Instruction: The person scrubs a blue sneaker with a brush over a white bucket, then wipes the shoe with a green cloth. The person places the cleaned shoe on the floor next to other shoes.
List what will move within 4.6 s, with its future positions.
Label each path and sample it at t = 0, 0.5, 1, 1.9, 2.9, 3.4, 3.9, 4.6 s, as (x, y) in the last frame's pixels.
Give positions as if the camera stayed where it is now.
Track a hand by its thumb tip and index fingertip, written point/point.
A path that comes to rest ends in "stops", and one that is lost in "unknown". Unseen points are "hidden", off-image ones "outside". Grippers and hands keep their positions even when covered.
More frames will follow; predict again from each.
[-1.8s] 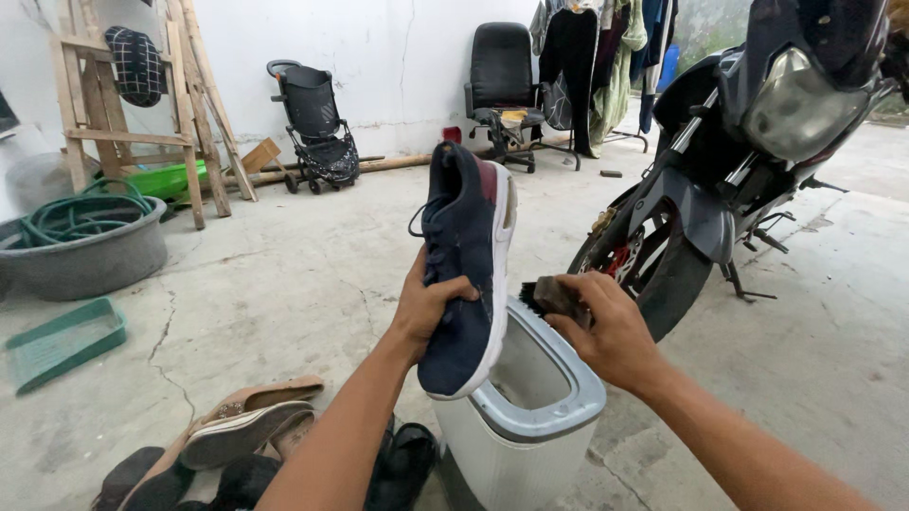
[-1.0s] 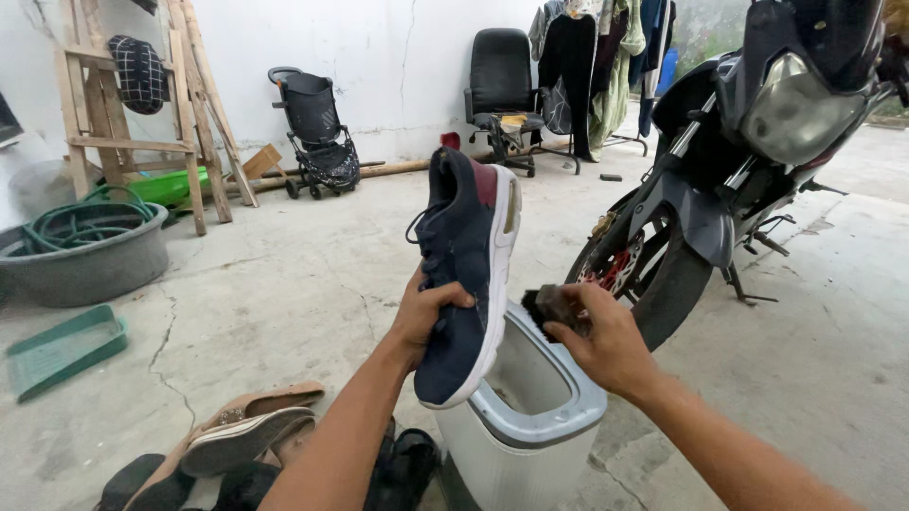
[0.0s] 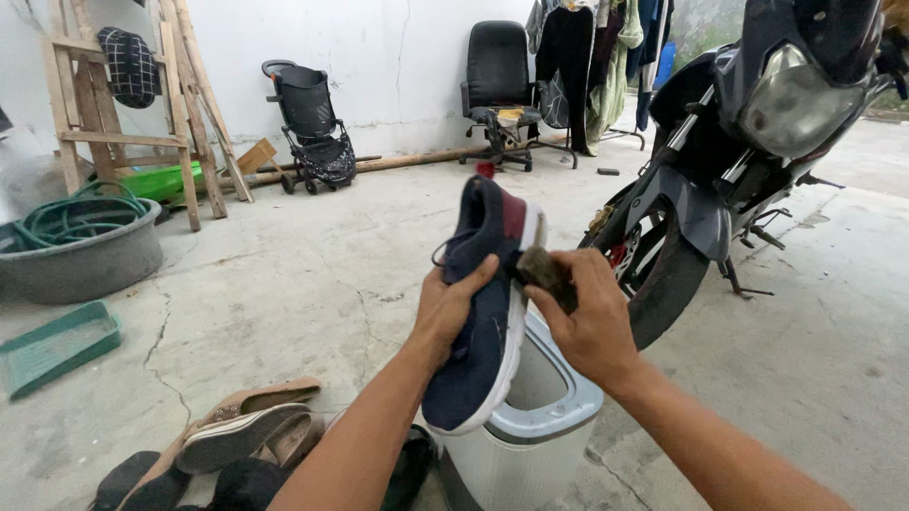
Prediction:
navy sneaker with red heel: (484, 304) (467, 316) (456, 322) (456, 320) (458, 324) (460, 319) (459, 316) (467, 306)
wooden brush with black bristles: (544, 275) (541, 281) (550, 262) (561, 259) (578, 245) (559, 247) (554, 267) (551, 258)
left hand: (494, 263)/(486, 267) (480, 280)/(470, 263) (470, 286)/(461, 271) (471, 294)/(464, 269) (474, 310)/(460, 278) (478, 298)/(464, 273) (480, 292)/(467, 267) (483, 278)/(472, 258)
right hand: (532, 291)/(554, 262) (530, 297)/(553, 269) (539, 280)/(564, 251) (555, 274)/(579, 244) (578, 256)/(597, 225) (554, 266)/(579, 235) (543, 282)/(569, 253) (541, 275)/(567, 247)

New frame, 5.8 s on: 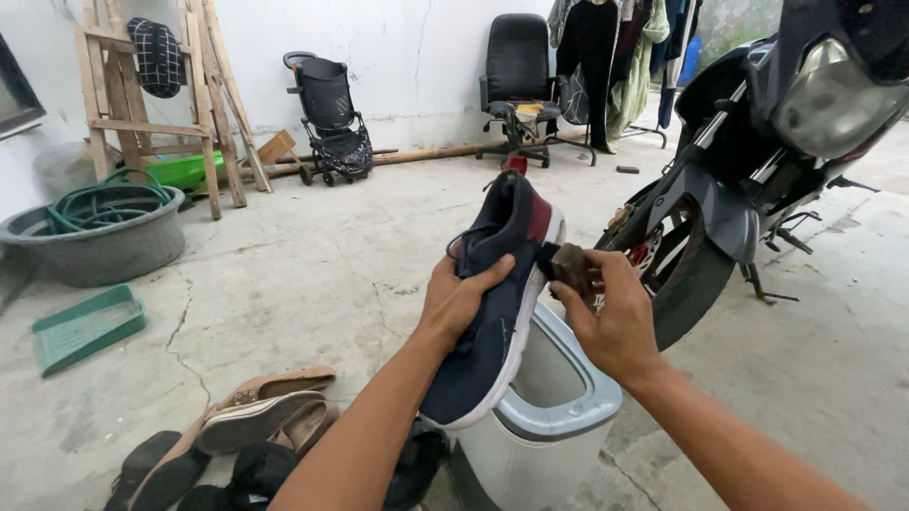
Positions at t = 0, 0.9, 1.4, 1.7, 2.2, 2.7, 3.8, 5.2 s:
navy sneaker with red heel: (496, 295) (471, 278) (514, 297) (514, 294) (456, 244) (464, 247) (467, 251) (488, 260)
wooden brush with black bristles: (565, 268) (555, 299) (571, 282) (568, 265) (530, 311) (525, 322) (547, 309) (563, 300)
left hand: (510, 261)/(495, 250) (457, 232)/(467, 232) (524, 247)/(475, 263) (545, 266)/(547, 270) (450, 225)/(479, 227) (437, 227)/(482, 224) (440, 238)/(495, 238) (464, 243)/(515, 249)
right hand: (554, 283)/(582, 254) (554, 295)/(573, 280) (560, 285)/(582, 277) (557, 274)/(584, 253) (536, 306)/(537, 288) (526, 323)/(539, 299) (542, 305)/(564, 283) (562, 288)/(580, 276)

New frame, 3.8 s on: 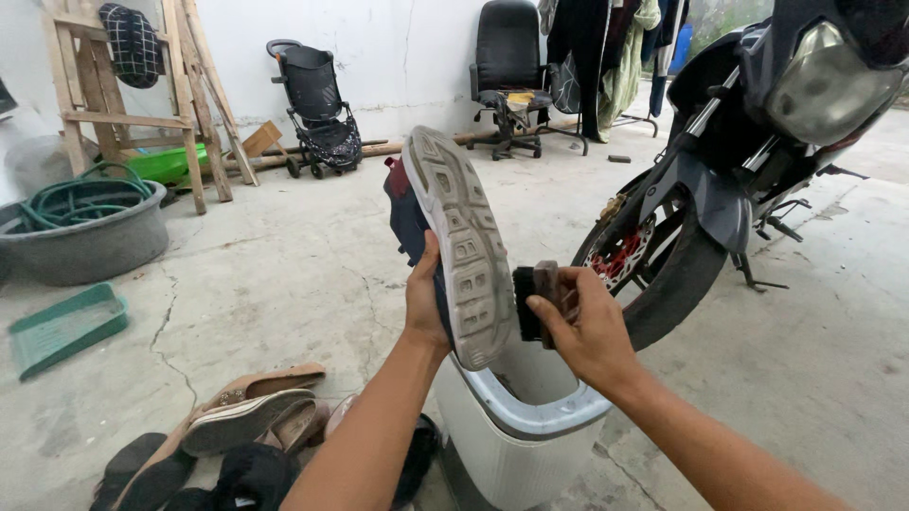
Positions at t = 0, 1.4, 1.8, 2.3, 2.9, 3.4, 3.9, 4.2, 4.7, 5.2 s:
navy sneaker with red heel: (454, 244) (477, 253) (471, 248) (458, 243) (468, 235) (486, 236) (496, 250) (495, 263) (499, 283) (498, 301)
wooden brush with black bristles: (537, 302) (553, 293) (569, 294) (554, 294) (509, 316) (516, 295) (546, 281) (542, 270) (549, 265) (569, 267)
left hand: (427, 231)/(484, 230) (452, 236)/(504, 241) (439, 233)/(502, 237) (421, 223)/(488, 219) (445, 216)/(498, 217) (463, 224)/(509, 227) (479, 238)/(515, 249) (478, 249)/(506, 257) (486, 268)/(508, 274) (492, 284)/(510, 292)
right hand: (532, 299)/(554, 275) (552, 281)/(570, 268) (562, 283)/(581, 272) (556, 282)/(572, 268) (514, 317)/(531, 282) (518, 290)/(536, 264) (542, 272)/(565, 246) (547, 267)/(564, 240) (549, 262)/(572, 242) (569, 262)/(582, 253)

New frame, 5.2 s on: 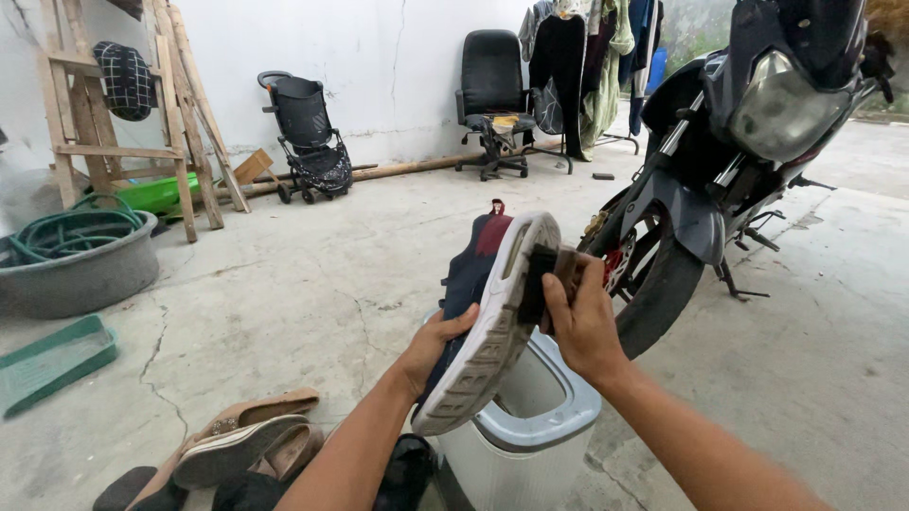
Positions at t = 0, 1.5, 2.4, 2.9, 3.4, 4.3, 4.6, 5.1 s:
navy sneaker with red heel: (483, 321) (456, 330) (454, 332) (459, 332) (464, 321) (477, 315) (472, 310) (472, 307)
wooden brush with black bristles: (550, 285) (572, 276) (559, 276) (549, 261) (535, 246) (538, 267) (543, 279) (524, 281)
left hand: (477, 305)/(495, 311) (444, 317)/(464, 317) (446, 313)/(464, 320) (455, 313)/(469, 321) (461, 301)/(480, 308) (473, 294)/(493, 306) (461, 288)/(486, 301) (468, 283)/(488, 299)
right hand: (549, 281)/(562, 271) (575, 261)/(592, 257) (561, 264)/(582, 254) (556, 256)/(570, 243) (543, 243)/(558, 226) (544, 260)/(554, 253) (547, 268)/(554, 264) (528, 272)/(537, 260)

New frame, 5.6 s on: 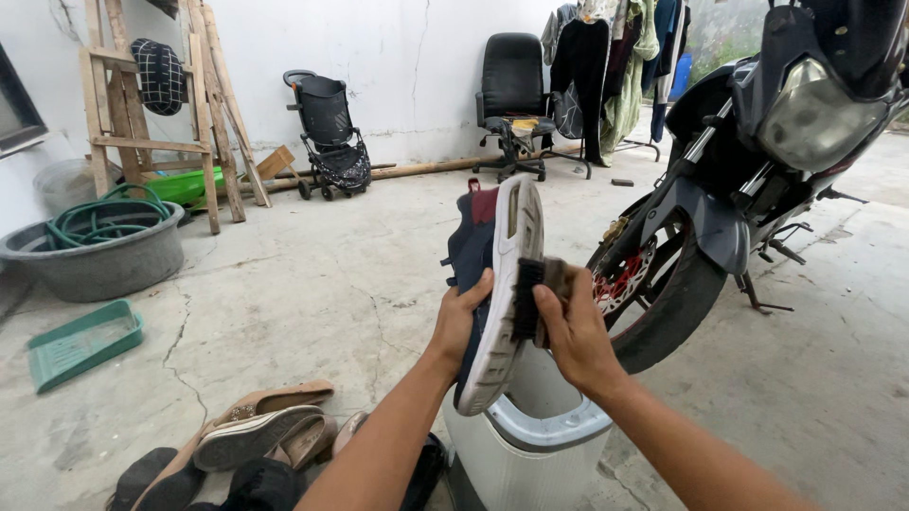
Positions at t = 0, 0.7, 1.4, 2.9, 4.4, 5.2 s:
navy sneaker with red heel: (494, 292) (479, 289) (474, 282) (445, 266) (498, 293) (490, 318)
wooden brush with black bristles: (540, 299) (538, 294) (534, 317) (526, 330) (564, 283) (605, 285)
left hand: (489, 267)/(512, 286) (473, 266)/(496, 274) (460, 259)/(499, 271) (421, 253)/(461, 240) (486, 276)/(514, 283) (477, 307)/(490, 306)
right hand: (543, 293)/(551, 280) (544, 281)/(548, 275) (535, 306)/(545, 301) (521, 320)/(535, 304) (564, 272)/(579, 260) (605, 270)/(629, 272)

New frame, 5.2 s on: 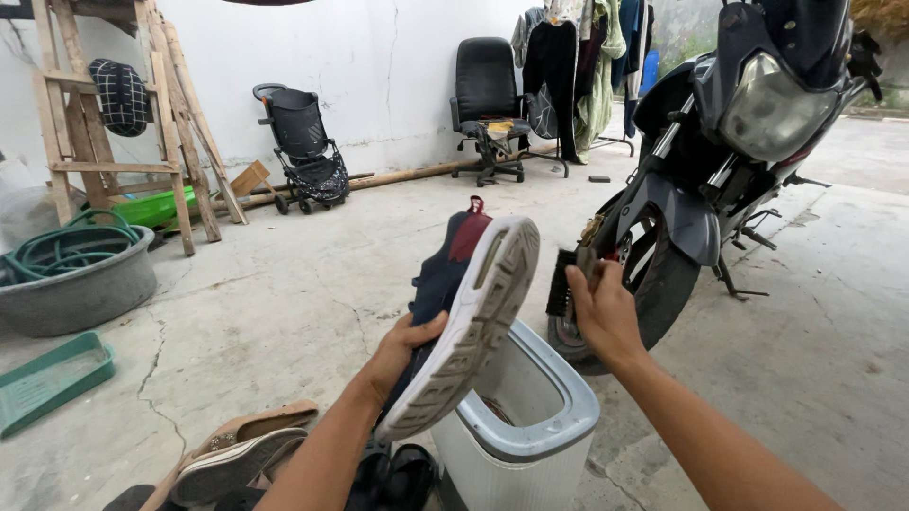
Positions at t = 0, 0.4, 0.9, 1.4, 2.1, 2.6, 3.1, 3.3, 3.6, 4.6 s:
navy sneaker with red heel: (459, 324) (432, 317) (433, 323) (439, 326) (450, 371) (322, 342) (171, 491) outside outside outside
wooden brush with black bristles: (572, 282) (558, 332) (552, 343) (543, 347) (545, 346) (546, 345) (546, 345) (546, 345) hidden hidden
left hand: (444, 314)/(459, 312) (424, 298)/(447, 311) (423, 304)/(447, 313) (428, 310)/(451, 320) (436, 392)/(428, 387) (294, 360)/(164, 352) outside/(137, 440) outside outside outside
right hand: (571, 268)/(595, 269) (551, 336)/(580, 312) (543, 355)/(573, 339) (537, 361)/(559, 332) (494, 336)/(501, 311) (360, 364)/(402, 288) outside/(278, 461) outside outside outside

